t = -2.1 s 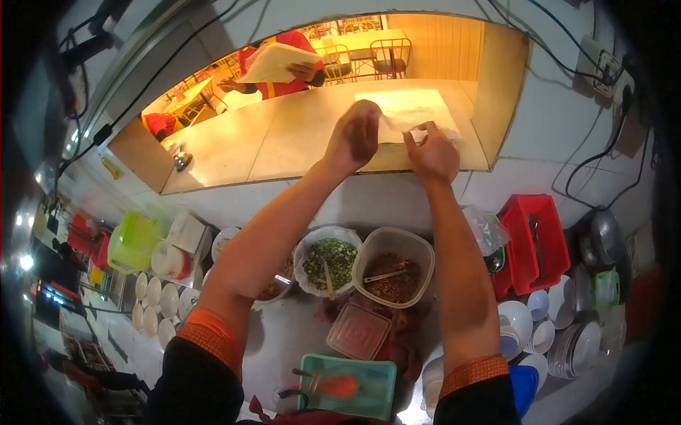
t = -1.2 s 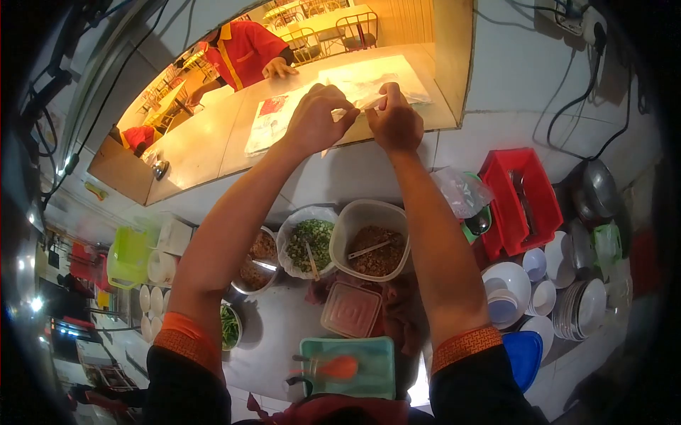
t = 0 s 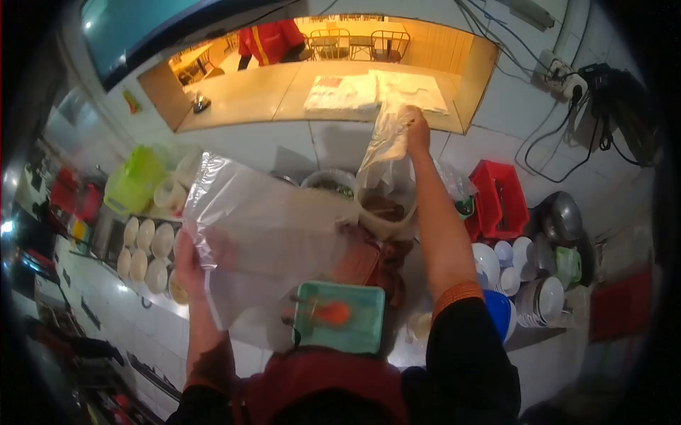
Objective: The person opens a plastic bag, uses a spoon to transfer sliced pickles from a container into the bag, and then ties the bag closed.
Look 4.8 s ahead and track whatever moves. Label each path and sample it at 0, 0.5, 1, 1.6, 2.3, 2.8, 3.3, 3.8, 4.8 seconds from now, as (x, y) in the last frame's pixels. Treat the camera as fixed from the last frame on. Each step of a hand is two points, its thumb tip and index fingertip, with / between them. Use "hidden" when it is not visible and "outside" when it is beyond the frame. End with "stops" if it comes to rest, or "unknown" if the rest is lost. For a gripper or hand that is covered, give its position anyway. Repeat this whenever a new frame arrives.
clear plastic bag: (266, 234) (175, 369) (167, 368) (237, 388) (228, 376) (226, 347) (235, 373) outside (333, 423)
white plastic bag: (385, 143) (376, 148) (202, 263) (205, 349) (256, 387) hidden hidden hidden hidden
left hand: (182, 231)/(200, 218) (127, 365)/(127, 353) (160, 376)/(150, 366) (173, 328)/(179, 343) (239, 369)/(255, 366) (255, 371)/(257, 365) (275, 404)/(279, 400) outside (341, 413)/(351, 406)
right hand: (402, 118)/(406, 106) (398, 107)/(387, 106) (209, 256)/(206, 263) (226, 352)/(226, 333) (233, 404)/(230, 395) (249, 392)/(250, 387) (255, 412)/(256, 401) outside outside/(345, 424)

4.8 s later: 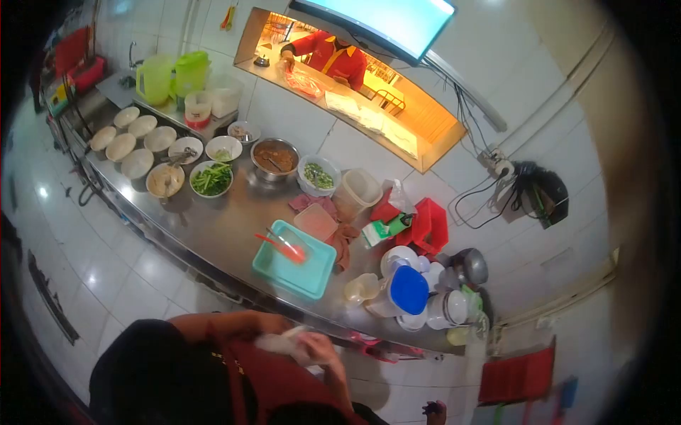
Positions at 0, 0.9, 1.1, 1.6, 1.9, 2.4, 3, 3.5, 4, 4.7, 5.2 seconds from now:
clear plastic bag: (282, 344) (185, 297) (188, 294) (240, 281) (261, 282) (294, 300) (338, 325) (330, 203) (304, 118) stops
left hand: (290, 336)/(297, 335) (175, 311)/(174, 309) (176, 309)/(175, 307) (232, 293)/(233, 286) (255, 285)/(256, 275) (282, 295)/(298, 293) (336, 308)/(341, 304) (318, 166)/(322, 170) (317, 81)/(314, 83) (322, 92)/(319, 93) (324, 89)/(322, 91)
right hand: (301, 343)/(300, 340) (255, 337)/(260, 342) (253, 331)/(257, 337) (238, 282)/(232, 286) (266, 283)/(268, 279) (308, 330)/(318, 313) (336, 332)/(339, 324) (324, 218)/(328, 215) (318, 125)/(322, 123) (326, 104)/(328, 97) (327, 99)/(328, 96)

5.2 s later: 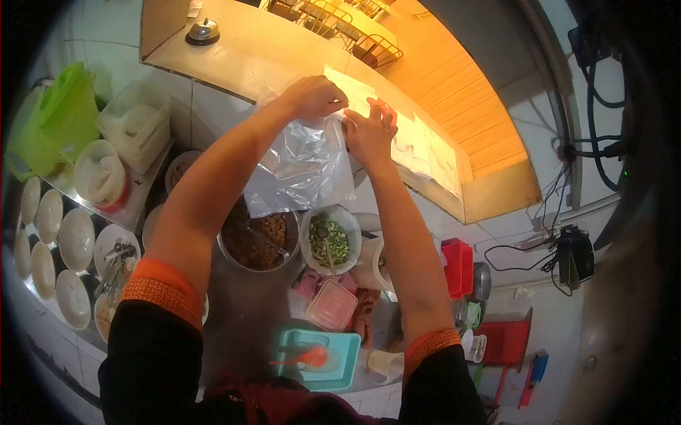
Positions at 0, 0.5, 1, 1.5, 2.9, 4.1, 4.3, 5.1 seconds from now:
clear plastic bag: (298, 168) (301, 171) (302, 169) (300, 168) (305, 165) (298, 174) (309, 174) (320, 169)
left hand: (344, 101)/(339, 102) (340, 102)/(337, 103) (341, 103)/(338, 101) (341, 102)/(338, 101) (332, 97)/(330, 96) (347, 125)/(377, 115) (358, 133)/(368, 130) (371, 117)/(380, 115)
right hand: (349, 120)/(349, 111) (351, 119)/(350, 118) (347, 116)/(349, 116) (347, 115)/(352, 115) (364, 163)/(365, 155) (358, 153)/(357, 144) (367, 157)/(366, 148) (386, 141)/(380, 139)

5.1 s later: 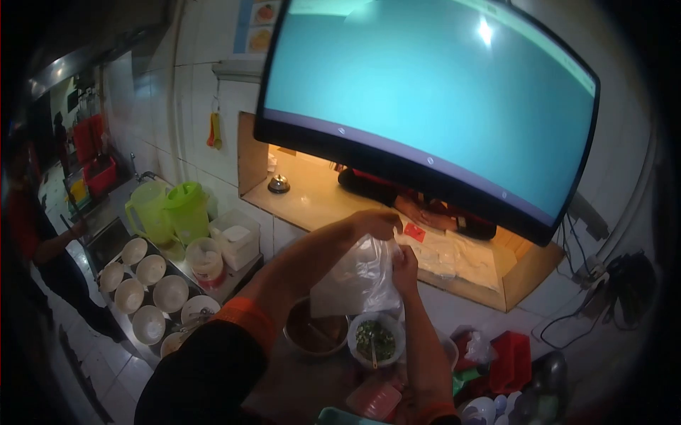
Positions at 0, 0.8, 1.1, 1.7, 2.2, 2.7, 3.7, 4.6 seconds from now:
clear plastic bag: (356, 276) (348, 273) (341, 278) (340, 274) (336, 282) (330, 289) (166, 377) outside
white plastic bag: hidden hidden hidden hidden hidden hidden (201, 356) outside
small clear plastic packet: hidden (408, 254) (404, 258) (396, 238) (377, 232) (359, 229) (356, 231) outside
left hand: (387, 235)/(396, 233) (387, 237)/(386, 235) (382, 247)/(385, 238) (381, 233)/(380, 232) (361, 255)/(363, 253) (351, 248)/(349, 246) (159, 341)/(178, 331) outside
right hand: (396, 249)/(393, 249) (396, 269)/(397, 265) (384, 278)/(385, 273) (380, 257)/(387, 252) (382, 240)/(372, 238) (356, 243)/(363, 236) (359, 238)/(367, 227) outside

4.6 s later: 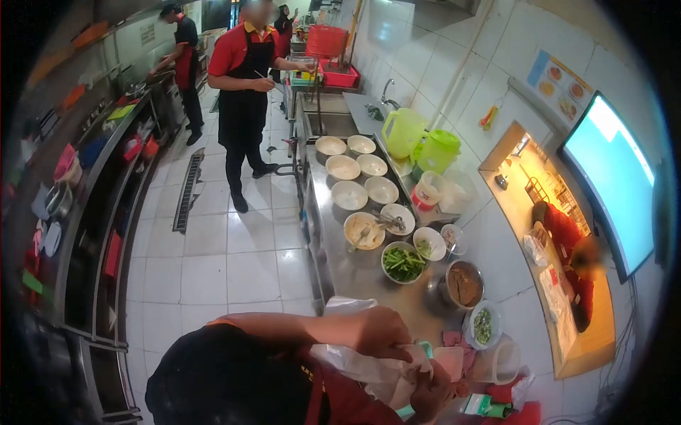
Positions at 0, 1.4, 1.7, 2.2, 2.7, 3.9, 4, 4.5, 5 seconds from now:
clear plastic bag: (351, 345) outside outside (334, 395) outside hidden hidden hidden hidden
white plastic bag: (394, 377) outside outside (399, 422) outside hidden hidden hidden hidden
left hand: (408, 356)/(393, 343) outside outside (369, 379)/(376, 380) outside unknown
right hand: (423, 365)/(417, 364) outside outside outside/(456, 424) outside unknown

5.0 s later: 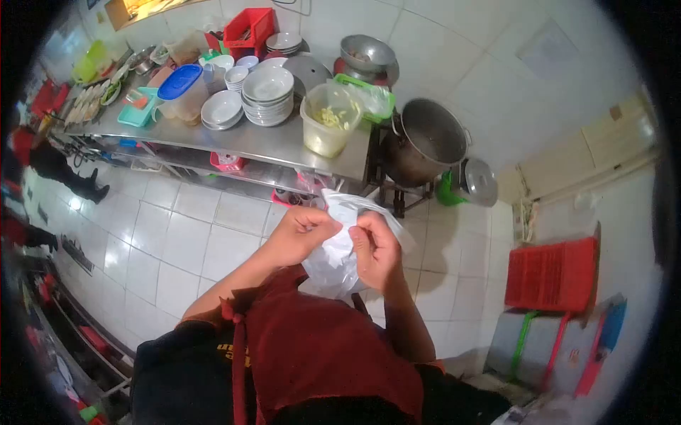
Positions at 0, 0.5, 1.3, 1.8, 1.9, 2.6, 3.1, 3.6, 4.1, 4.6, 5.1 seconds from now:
clear plastic bag: (332, 274) (301, 156) (296, 99) (170, 66) (180, 67) (271, 115) (277, 143) (254, 146) (266, 119) (257, 155) (204, 133)
white plastic bag: (349, 223) (300, 116) (290, 77) (328, 41) (333, 50) (289, 87) (306, 59) (336, 62) (310, 76) (265, 87) (225, 108)
left hand: (335, 228)/(339, 231) (291, 124)/(291, 126) (276, 97)/(279, 101) (110, 95)/(115, 98) (130, 92)/(136, 95) (274, 116)/(275, 109) (266, 171)/(269, 175) (278, 137)/(267, 147) (246, 126)/(250, 120) (257, 172)/(257, 180) (202, 127)/(211, 128)
right hand: (351, 227)/(355, 231) (308, 124)/(311, 128) (300, 74)/(296, 79) (332, 13)/(324, 16) (339, 18)/(334, 25) (284, 95)/(277, 91) (301, 66)/(294, 60) (330, 46)/(327, 44) (308, 53)/(310, 48) (273, 61)/(268, 59) (225, 87)/(218, 78)

